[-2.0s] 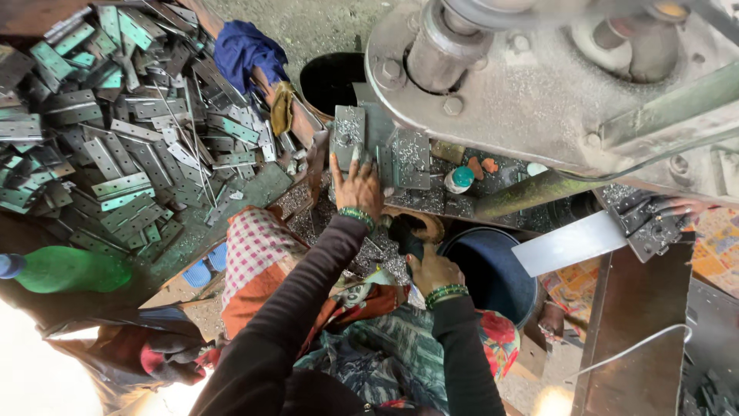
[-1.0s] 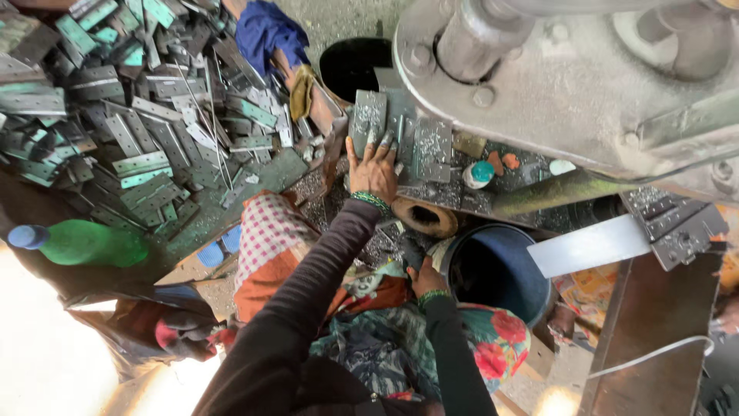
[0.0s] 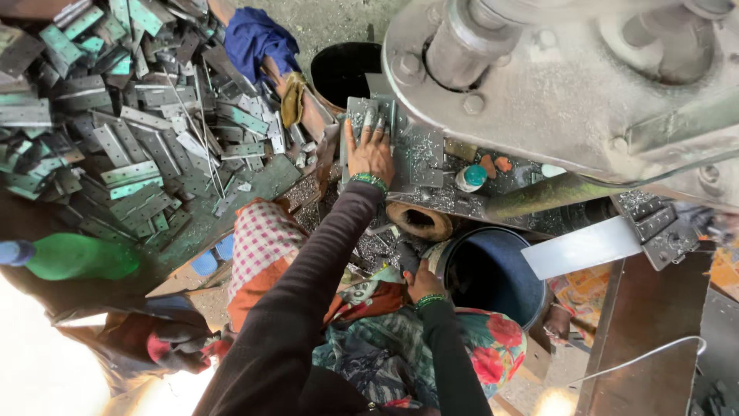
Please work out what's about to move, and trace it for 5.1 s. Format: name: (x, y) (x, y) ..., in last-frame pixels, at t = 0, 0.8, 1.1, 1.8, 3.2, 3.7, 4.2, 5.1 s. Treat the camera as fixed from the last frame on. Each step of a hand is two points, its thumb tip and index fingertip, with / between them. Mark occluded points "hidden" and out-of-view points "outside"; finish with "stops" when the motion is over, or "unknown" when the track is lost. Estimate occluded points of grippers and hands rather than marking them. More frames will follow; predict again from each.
steel hinge: hidden hidden hidden hidden (396, 168) (394, 162) (392, 156) (393, 131)
left hand: (387, 149)/(386, 126) (385, 162)/(384, 148) (390, 152)/(391, 123) (250, 144)/(238, 125) (374, 184)/(391, 179) (393, 187)/(387, 167) (383, 181)/(388, 161) (386, 164)/(387, 144)

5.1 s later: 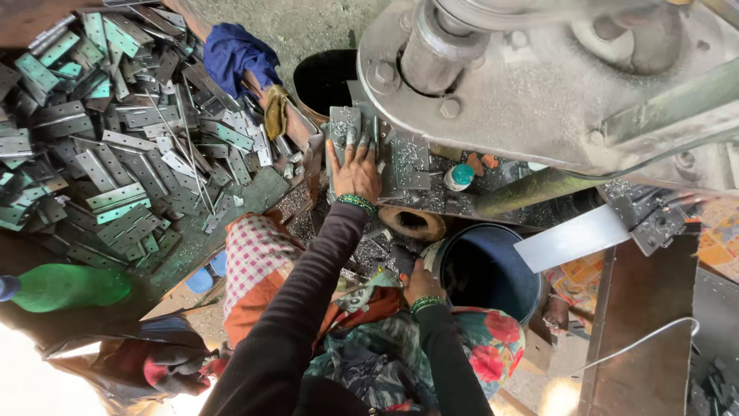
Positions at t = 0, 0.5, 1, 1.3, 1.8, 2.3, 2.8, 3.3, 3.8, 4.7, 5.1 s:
steel hinge: hidden hidden hidden hidden (384, 198) (387, 179) (379, 167) (379, 163) (377, 160) (377, 137) (376, 133)
left hand: (371, 170)/(370, 151) (371, 169)/(369, 147) (369, 155)/(371, 137) (369, 155)/(373, 134) (368, 217)/(375, 205) (395, 208)/(388, 180) (376, 195)/(371, 167) (373, 192)/(370, 173) (371, 192)/(370, 171) (368, 169)/(371, 148) (370, 157)/(371, 138)

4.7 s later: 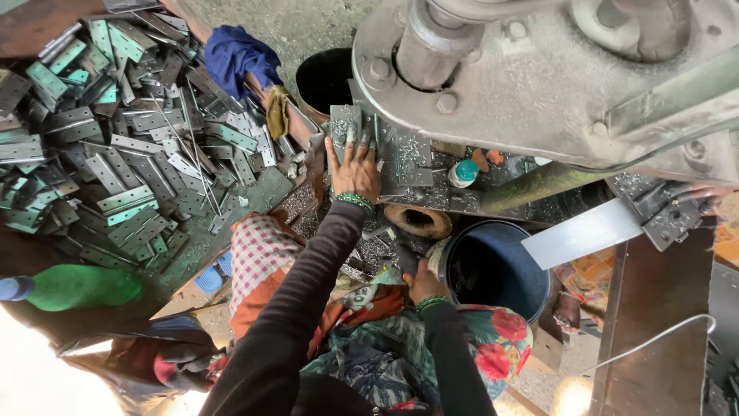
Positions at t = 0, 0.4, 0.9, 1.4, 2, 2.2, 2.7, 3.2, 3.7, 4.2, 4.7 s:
steel hinge: hidden hidden hidden hidden hidden hidden hidden hidden (220, 170) (316, 175) (377, 184)
left hand: (368, 166)/(371, 146) (370, 154)/(371, 136) (367, 170)/(371, 162) (333, 182)/(328, 167) (232, 149)/(218, 146) (234, 160)/(220, 153) (231, 162)/(222, 158) (248, 165)/(224, 153) (250, 170)/(228, 171) (315, 193)/(308, 178) (390, 199)/(371, 175)
right hand: (409, 275)/(427, 259) (415, 273)/(431, 260) (412, 274)/(428, 259) (410, 272)/(425, 256) (402, 264)/(418, 253) (402, 264)/(416, 254) (404, 267)/(418, 257) (399, 262)/(417, 252) (401, 266)/(418, 256) stops

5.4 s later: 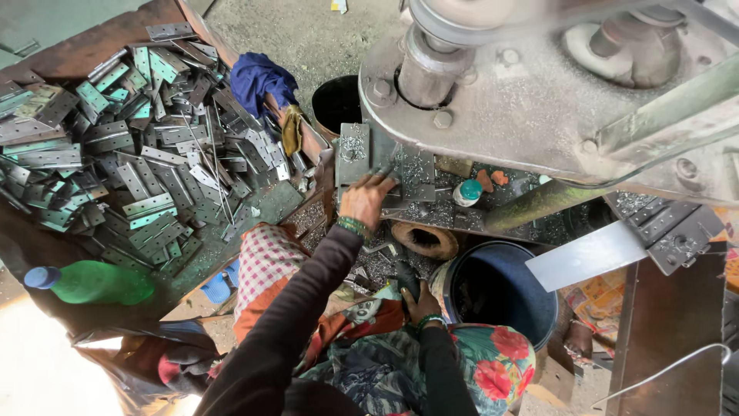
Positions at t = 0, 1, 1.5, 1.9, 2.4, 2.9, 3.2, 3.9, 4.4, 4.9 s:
metal lever with black grip: (408, 278) (408, 278) (412, 277) (411, 272) (414, 266) (415, 262) (409, 275) (416, 268) (414, 269) (408, 274)
steel hinge: (387, 181) (388, 191) (386, 184) (386, 175) (383, 175) (383, 159) (383, 158) (383, 144) stops
left hand: (368, 196)/(390, 181) (367, 224)/(398, 204) (380, 212)/(377, 181) (379, 197)/(376, 174) (381, 202)/(376, 178) (379, 189)/(379, 167) (377, 196)/(378, 171) (374, 177)/(379, 156) (375, 167)/(379, 144) (378, 162)/(382, 142)
right hand: (402, 288)/(420, 278) (401, 287)/(421, 277) (406, 290)/(427, 277) (411, 291)/(428, 273) (411, 286)/(429, 270) (418, 289)/(436, 271) (406, 293)/(425, 271) (419, 291)/(433, 277) (414, 288)/(430, 275) (408, 290)/(427, 272)

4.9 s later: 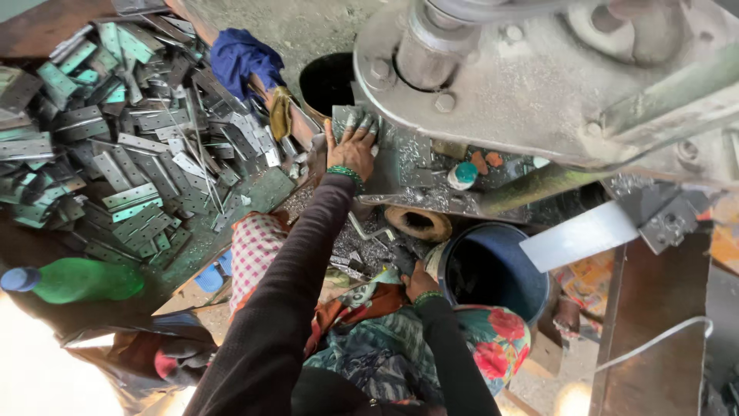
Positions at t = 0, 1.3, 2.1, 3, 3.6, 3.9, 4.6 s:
steel hinge: hidden (379, 171) (379, 148) (377, 132) (375, 124) (368, 99) hidden
left hand: (371, 147)/(375, 126) (376, 195)/(373, 172) (378, 178)/(372, 152) (368, 173)/(371, 146) (370, 167)/(371, 153) (372, 157)/(372, 132) (270, 147)/(251, 131)

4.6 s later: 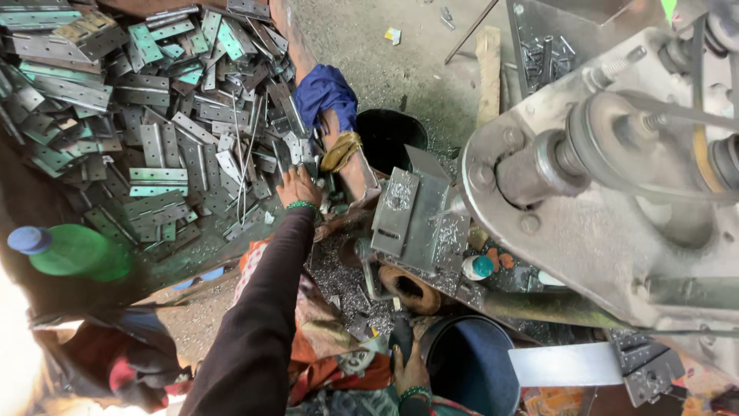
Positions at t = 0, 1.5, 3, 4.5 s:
metal lever with black grip: (402, 335) (396, 337) (405, 336) (414, 326)
steel hinge: hidden (408, 249) (424, 240) (425, 220)
left hand: (313, 184)/(301, 163) (394, 267)/(394, 265) (408, 269)/(412, 242) (408, 242)/(413, 224)
right hand: (397, 348)/(415, 336) (389, 348)/(410, 338) (402, 353)/(420, 345) (415, 353)/(431, 347)

